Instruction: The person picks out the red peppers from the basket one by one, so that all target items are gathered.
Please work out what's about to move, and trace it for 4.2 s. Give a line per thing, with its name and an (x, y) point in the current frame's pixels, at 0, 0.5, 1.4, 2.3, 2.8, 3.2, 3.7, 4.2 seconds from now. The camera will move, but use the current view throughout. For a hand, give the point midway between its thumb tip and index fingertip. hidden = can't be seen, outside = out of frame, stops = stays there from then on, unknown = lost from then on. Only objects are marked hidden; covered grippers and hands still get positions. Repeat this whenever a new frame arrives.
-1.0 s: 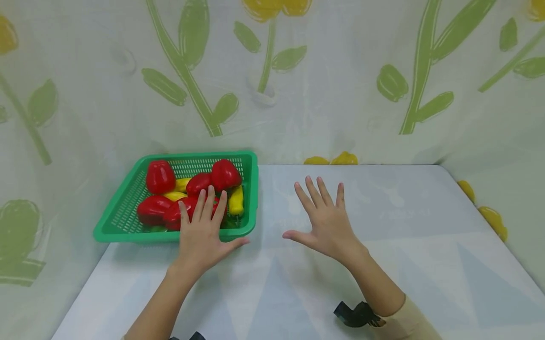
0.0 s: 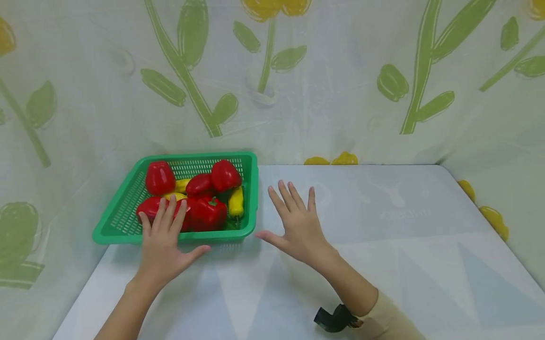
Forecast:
red bell pepper: (209, 213) (209, 213) (209, 213) (209, 214) (207, 215) (200, 214) (191, 215) (182, 212)
left hand: (193, 224) (160, 227) (95, 227) (103, 227) stops
right hand: (261, 212) (248, 212) (239, 212) (243, 208) stops

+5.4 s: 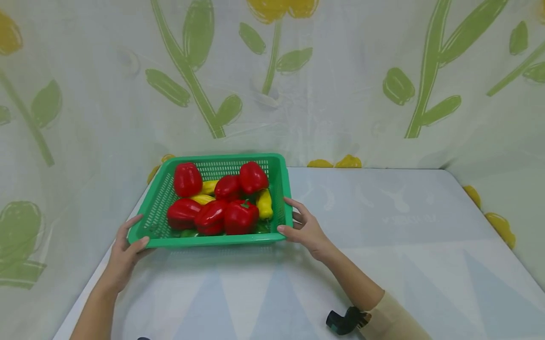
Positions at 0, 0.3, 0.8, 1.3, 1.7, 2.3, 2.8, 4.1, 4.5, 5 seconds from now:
green plastic basket: (215, 200) (215, 201) (223, 200) (230, 201) (231, 201) (239, 201) (239, 201) (257, 203) stops
red bell pepper: (241, 216) (241, 217) (248, 218) (255, 217) (256, 218) (264, 219) (263, 219) (282, 222) stops
red bell pepper: (253, 178) (253, 178) (258, 177) (264, 178) (265, 178) (271, 179) (271, 179) (289, 180) stops
left hand: (142, 226) (143, 226) (150, 226) (159, 226) (160, 226) (167, 228) (168, 227) (187, 228) stops
right hand: (280, 213) (280, 213) (288, 214) (297, 214) (298, 214) (307, 217) (307, 217) (326, 220) stops

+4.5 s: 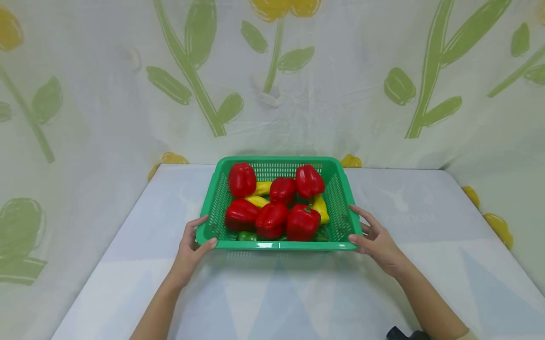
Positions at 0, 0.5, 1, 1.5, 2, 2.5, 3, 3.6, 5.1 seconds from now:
right hand: (349, 221) (350, 222) (349, 221) (350, 222) (353, 223) (361, 209) (347, 204) (318, 206) (297, 221)

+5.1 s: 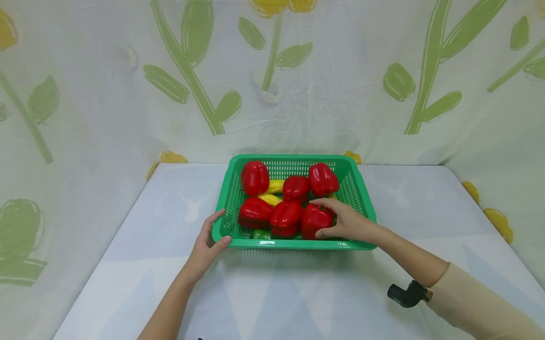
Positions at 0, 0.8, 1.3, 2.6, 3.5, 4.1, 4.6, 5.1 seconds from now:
red bell pepper: (318, 221) (323, 211) (334, 197) (389, 174) (382, 186) (373, 187) (376, 186) (378, 186)
right hand: (312, 220) (321, 205) (333, 190) (392, 167) (382, 179) (370, 181) (377, 177) (382, 175)

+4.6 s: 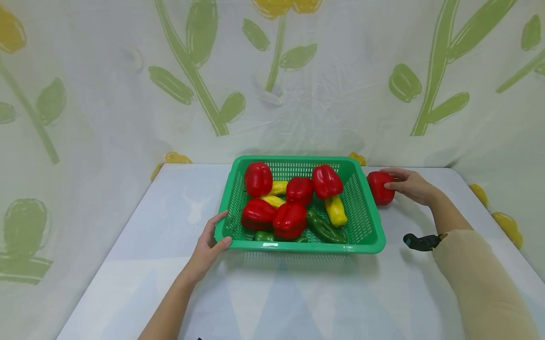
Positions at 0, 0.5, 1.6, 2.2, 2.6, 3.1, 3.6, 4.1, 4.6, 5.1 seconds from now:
red bell pepper: (327, 181) (327, 181) (327, 181) (327, 181) (327, 181) (327, 181) (327, 182) (327, 186) (327, 182) (339, 166)
right hand: (382, 179) (388, 177) (390, 150) (372, 133) (352, 136) (329, 156) (321, 170) (321, 179) (321, 177) (334, 162)

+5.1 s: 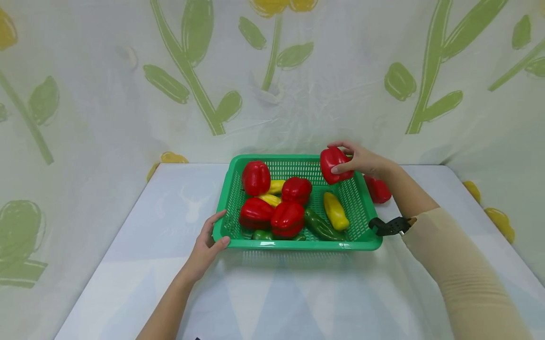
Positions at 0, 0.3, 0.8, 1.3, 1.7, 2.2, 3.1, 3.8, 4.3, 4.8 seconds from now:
red bell pepper: (336, 164) (350, 161) (379, 162) (408, 171) (420, 182) (415, 194) (408, 189) stops
right hand: (331, 160) (345, 155) (374, 156) (402, 165) (413, 176) (411, 187) (409, 183) (408, 187) (408, 189) (410, 178)

